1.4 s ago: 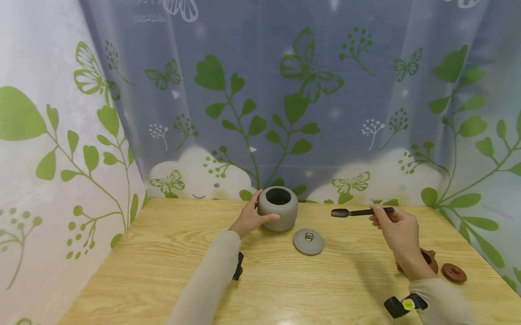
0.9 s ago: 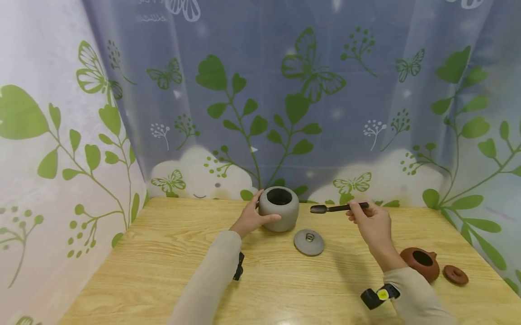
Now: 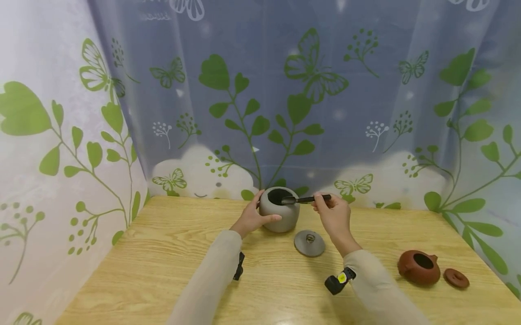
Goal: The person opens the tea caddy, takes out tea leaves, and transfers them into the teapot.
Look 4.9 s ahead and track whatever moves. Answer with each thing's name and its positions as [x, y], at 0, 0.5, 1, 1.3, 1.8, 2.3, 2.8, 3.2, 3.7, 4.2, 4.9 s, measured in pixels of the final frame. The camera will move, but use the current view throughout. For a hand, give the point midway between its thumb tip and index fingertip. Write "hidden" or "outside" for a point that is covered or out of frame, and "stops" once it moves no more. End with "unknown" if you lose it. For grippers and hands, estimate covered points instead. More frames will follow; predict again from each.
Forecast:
black tea scoop: [306, 200] [298, 197] [293, 196] [293, 197] [294, 197] [295, 196] [295, 197] [296, 197] [298, 197] [304, 196] [321, 196]
right hand: [312, 194] [298, 191] [288, 193] [288, 195] [287, 197] [289, 196] [291, 195] [299, 193] [305, 192] [313, 190] [329, 191]

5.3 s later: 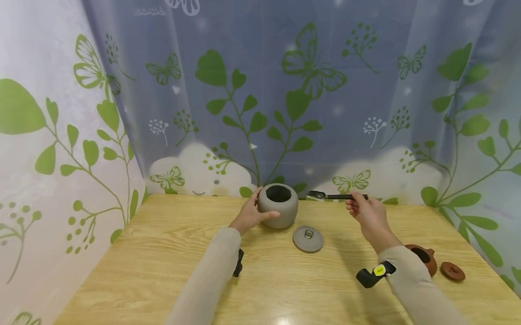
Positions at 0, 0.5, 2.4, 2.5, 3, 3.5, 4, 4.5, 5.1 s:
black tea scoop: [337, 196] [368, 206] [462, 264] [462, 263] [456, 258] [458, 259] [452, 249] [417, 232] [382, 212]
right hand: [347, 190] [375, 200] [471, 254] [470, 254] [457, 248] [459, 250] [454, 242] [419, 226] [385, 207]

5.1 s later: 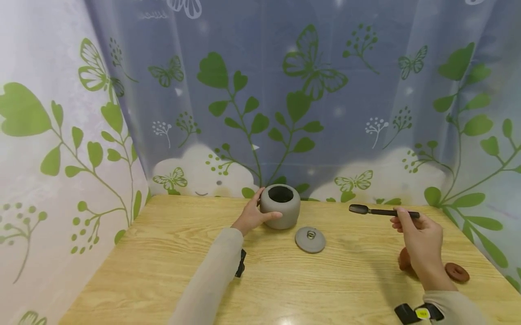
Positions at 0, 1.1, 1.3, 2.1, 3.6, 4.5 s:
black tea scoop: [384, 212] [319, 194] [308, 194] [296, 193] stops
right hand: [388, 207] [325, 189] [314, 188] [291, 187] [290, 191] [299, 189]

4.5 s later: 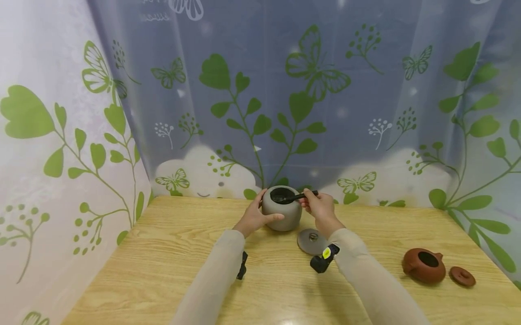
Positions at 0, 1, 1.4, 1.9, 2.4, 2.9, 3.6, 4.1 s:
black tea scoop: [299, 196] [307, 193] [319, 196] [342, 201] [372, 210] [408, 228] [459, 257] [472, 264]
right hand: [302, 191] [317, 188] [328, 191] [352, 194] [380, 204] [415, 222] [466, 249] [477, 255]

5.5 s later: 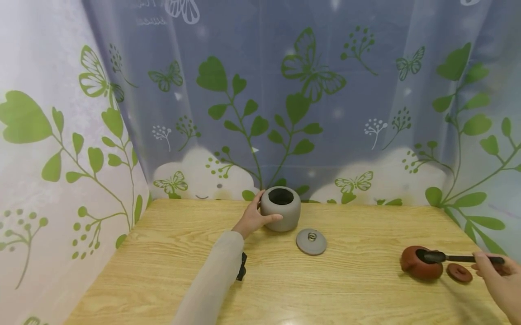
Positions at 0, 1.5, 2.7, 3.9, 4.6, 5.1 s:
black tea scoop: [464, 258] [361, 236] [343, 241] stops
right hand: [463, 251] [365, 229] [347, 244] [344, 245] [383, 227] [444, 241]

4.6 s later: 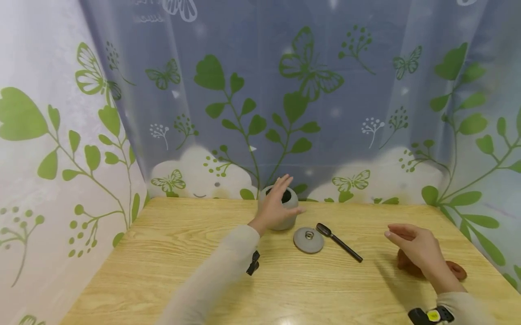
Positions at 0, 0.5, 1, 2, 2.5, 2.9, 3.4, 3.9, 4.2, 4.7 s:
red-brown clay teapot lid: [457, 270] [457, 270] [457, 270] [454, 270] [453, 269] [454, 270] [455, 258] [430, 251] [425, 252] [422, 254]
left hand: [297, 192] [352, 218] [385, 248] [397, 263] stops
right hand: [380, 225] [440, 239] [456, 258] [444, 258] [442, 258] [443, 260] [445, 248] [420, 245] [416, 245] [414, 246]

